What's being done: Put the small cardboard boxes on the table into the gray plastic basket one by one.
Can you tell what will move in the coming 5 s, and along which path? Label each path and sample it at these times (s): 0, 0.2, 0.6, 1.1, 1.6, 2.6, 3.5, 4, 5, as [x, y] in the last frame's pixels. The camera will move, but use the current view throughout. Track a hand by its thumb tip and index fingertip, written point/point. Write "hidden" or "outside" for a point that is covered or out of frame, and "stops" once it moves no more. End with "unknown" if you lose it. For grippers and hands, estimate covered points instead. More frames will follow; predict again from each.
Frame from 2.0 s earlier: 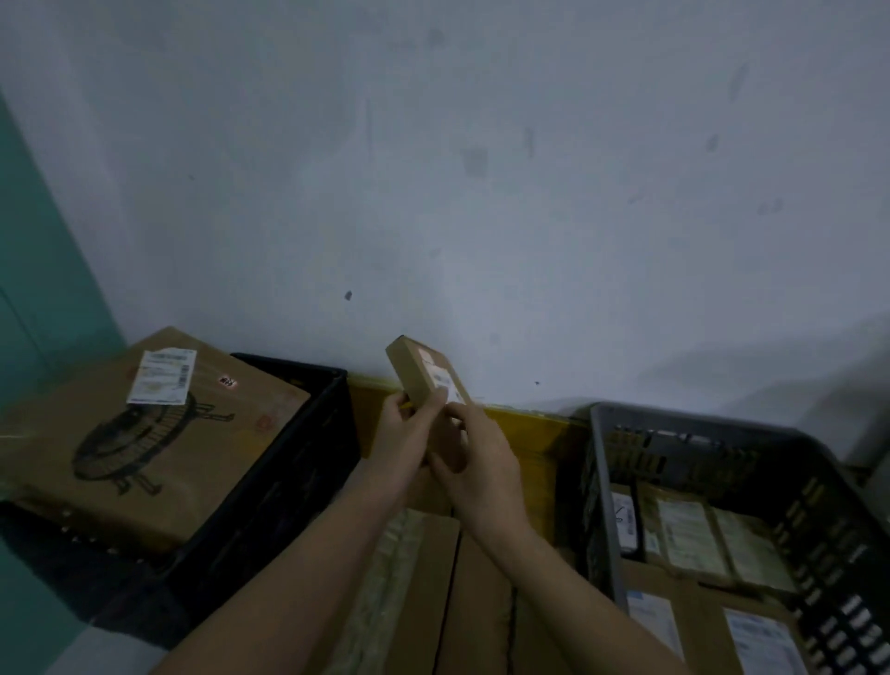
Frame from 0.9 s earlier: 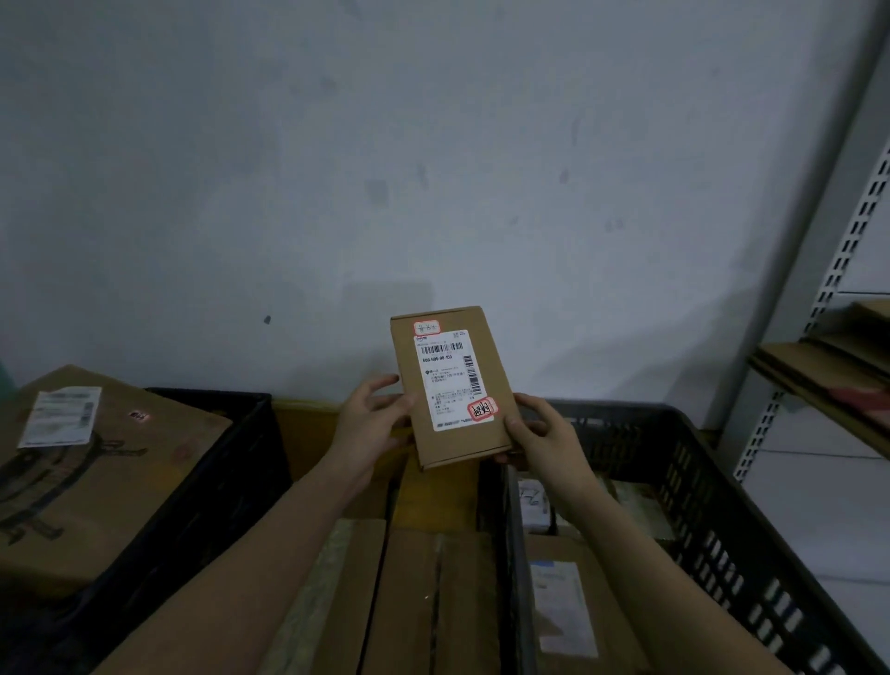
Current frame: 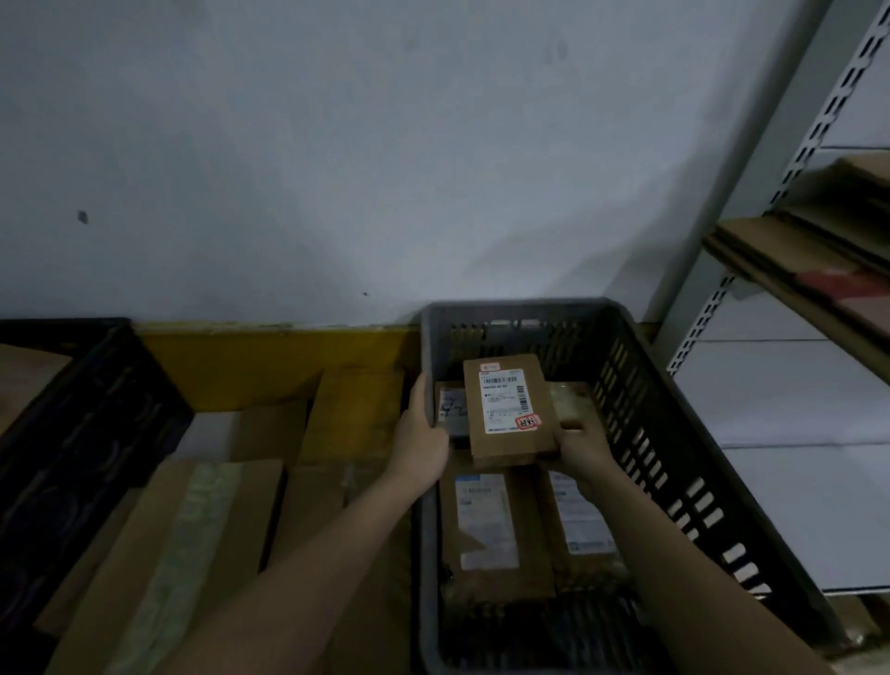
small flat cardboard box, sticker above label: [509, 408] [481, 409] [473, 408] [473, 408] [463, 421] stops
small flat cardboard box, sticker below label: [268, 433] [268, 433] [268, 433] [268, 433] [268, 433] [259, 447] [238, 422] [190, 358] [240, 331]
left hand: [445, 425]/[427, 371] [447, 418]/[423, 370] [445, 424]/[425, 372] [448, 419]/[426, 364] [343, 400]/[347, 393] [205, 447]/[207, 440] [196, 428]/[198, 420] [160, 357]/[146, 340] [175, 313]/[198, 310]
right hand: [553, 429]/[553, 423] [517, 435]/[522, 428] [500, 430]/[511, 411] [500, 425]/[516, 409] [442, 353]/[435, 347] [272, 426]/[274, 439] [259, 402]/[289, 388] [213, 347]/[239, 338] [318, 335]/[326, 305]

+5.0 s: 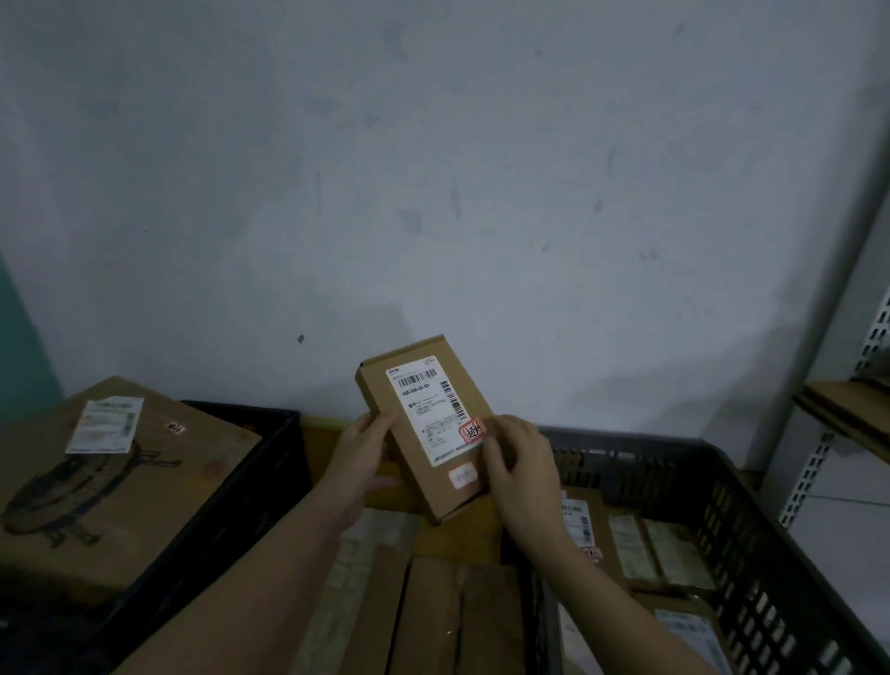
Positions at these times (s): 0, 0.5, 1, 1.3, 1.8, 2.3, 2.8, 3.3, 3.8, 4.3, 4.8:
small flat cardboard box, sticker below label: [428, 427] [471, 439] [610, 463] [657, 524] [604, 533] [580, 527] stops
large cardboard box with yellow-green tape: [359, 592] [359, 592] [359, 592] [359, 592] [359, 592] [359, 592] [359, 592] [359, 592] [359, 592] [329, 669] [317, 667]
left hand: [396, 410]/[404, 410] [423, 403]/[436, 413] [543, 499]/[521, 485] [580, 549]/[528, 504] [568, 569]/[530, 496] [559, 573]/[529, 497] [557, 573]/[531, 497] [462, 547]/[460, 536] [253, 582]/[252, 568] [301, 628]/[298, 614] [287, 633]/[285, 614]
right hand: [485, 436]/[488, 416] [541, 469]/[529, 455] [677, 509]/[669, 498] [710, 569]/[717, 556] [660, 570]/[658, 564] [616, 575]/[615, 548] [615, 554]/[616, 556] [604, 502]/[591, 492] [393, 516]/[388, 513] [376, 612]/[402, 575] [359, 627]/[379, 586]

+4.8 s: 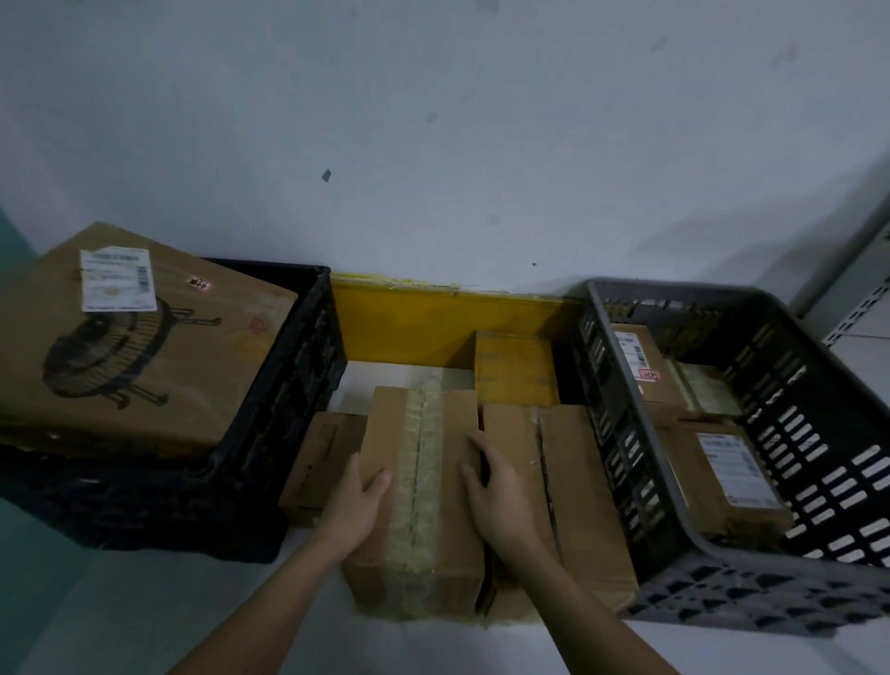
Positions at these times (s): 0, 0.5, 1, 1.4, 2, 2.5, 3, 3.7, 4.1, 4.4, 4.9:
large cardboard box with yellow-green tape: [417, 494] [399, 484] [406, 356] [398, 295] [444, 277] [422, 257] [442, 251] [423, 295] [449, 142] [563, 135] [816, 292]
left hand: [386, 470]/[374, 456] [364, 460]/[361, 451] [291, 296]/[346, 312] [375, 318]/[346, 284] [399, 320]/[397, 301] [382, 345]/[355, 273] [394, 347]/[355, 268] [416, 288]/[434, 196] [400, 123]/[347, 120] [550, 143]/[506, 169] [734, 345]/[693, 320]
right hand: [464, 461]/[472, 427] [439, 454]/[454, 410] [454, 364]/[486, 303] [446, 391]/[476, 303] [487, 388]/[513, 328] [454, 398]/[474, 320] [477, 332]/[488, 302] [497, 281]/[481, 230] [521, 267]/[592, 213] [673, 274]/[728, 211] outside

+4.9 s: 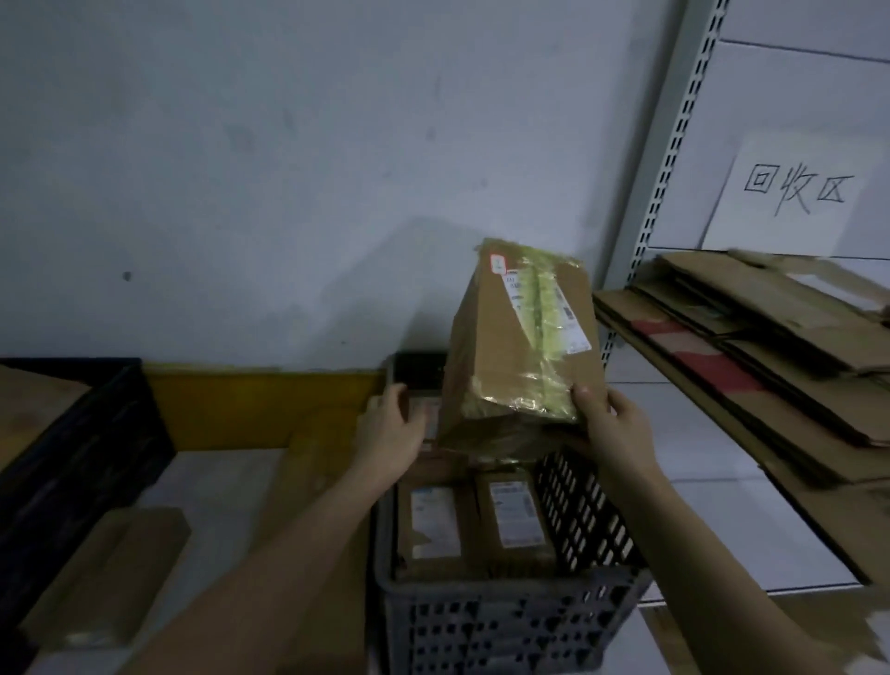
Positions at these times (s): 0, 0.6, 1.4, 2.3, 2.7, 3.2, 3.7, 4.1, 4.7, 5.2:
large cardboard box with yellow-green tape: [523, 351] [516, 414] [524, 401] [544, 405] stops
yellow taped box: [320, 452] [320, 452] [320, 452] [320, 452] [327, 444] [307, 428] [273, 360] [254, 371] [261, 356] [296, 358]
left hand: [424, 399]/[407, 381] [397, 489]/[406, 455] [393, 495]/[401, 449] [270, 432]/[259, 424] [293, 456]/[286, 453] [269, 416]/[277, 424] [246, 350]/[211, 336] [214, 399]/[213, 387] [199, 374]/[194, 350] [203, 239]/[208, 221]
right hand: [578, 385]/[577, 387] [556, 419]/[572, 413] [489, 435]/[499, 393] [317, 400]/[323, 387] [341, 444]/[376, 438] [327, 397]/[346, 402] [272, 383]/[282, 341] [243, 430]/[242, 414] [317, 358]/[355, 346] [353, 353]/[360, 310]

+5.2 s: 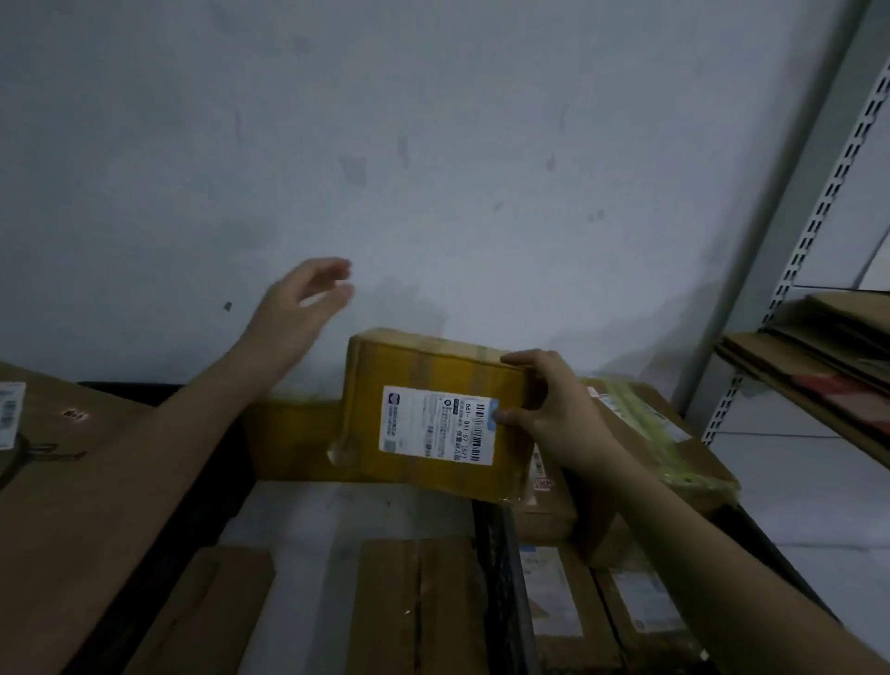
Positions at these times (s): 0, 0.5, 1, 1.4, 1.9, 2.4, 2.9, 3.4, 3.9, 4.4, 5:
yellow taped box: [435, 415] [460, 396] [499, 328] [554, 377] [575, 416] [555, 434] [548, 445] [546, 441] [551, 435] [548, 445] [550, 446]
left hand: [346, 284]/[349, 264] [457, 377]/[473, 323] [457, 321]/[461, 320] [517, 362]/[518, 362] [513, 418]/[512, 406] [526, 539]/[496, 490] [521, 542]/[514, 505] [544, 501]/[503, 446] [525, 493]/[506, 456] [531, 502]/[523, 439] [553, 482]/[517, 419]
right hand: [495, 410]/[503, 361] [522, 375]/[517, 321] [527, 423]/[569, 347] [561, 494]/[583, 394] [567, 483]/[564, 415] [554, 451]/[541, 403] [551, 446]/[539, 411] [566, 481]/[548, 421] [604, 466]/[599, 414] [569, 472]/[565, 415] [565, 465]/[564, 410]

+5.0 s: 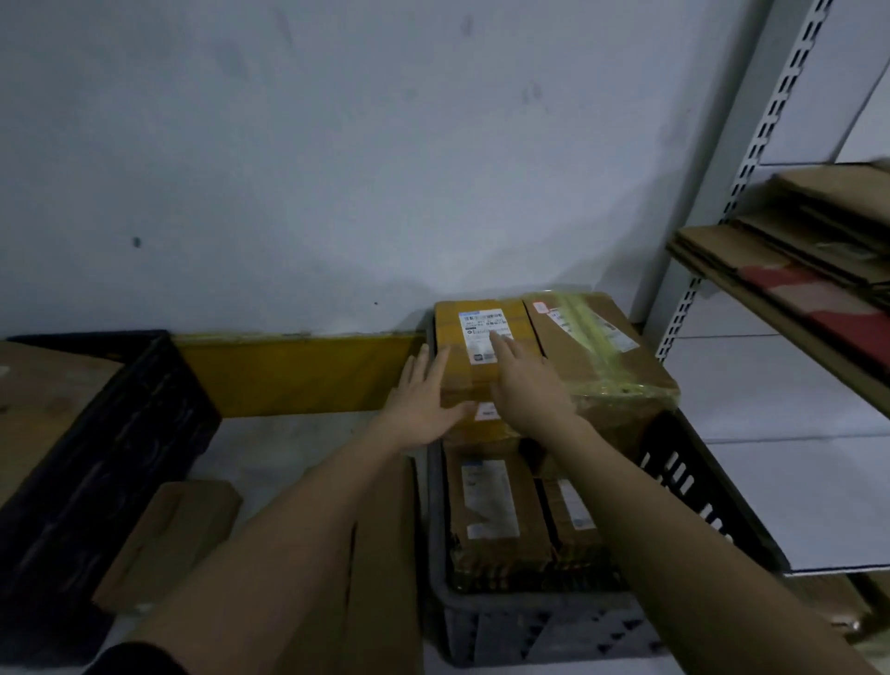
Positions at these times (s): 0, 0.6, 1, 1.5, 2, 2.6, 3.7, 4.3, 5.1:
long cardboard box with clear tape and split seam: [355, 578] [334, 604] [325, 598] [177, 479] [221, 428] [223, 392] [592, 363] [553, 486] [581, 478]
left hand: [479, 400]/[446, 340] [299, 556]/[264, 529] [282, 581]/[287, 557] [128, 466]/[163, 438] [125, 512]/[136, 437] [136, 422]/[121, 351] [345, 307]/[390, 307] [442, 459]/[440, 433] [327, 488]/[320, 469]
right hand: [492, 382]/[494, 326] [334, 507]/[354, 476] [336, 550]/[390, 514] [265, 538]/[254, 446] [261, 478]/[310, 429] [249, 369]/[343, 265] [754, 367]/[764, 347] [640, 479]/[659, 478] [456, 446]/[454, 431]

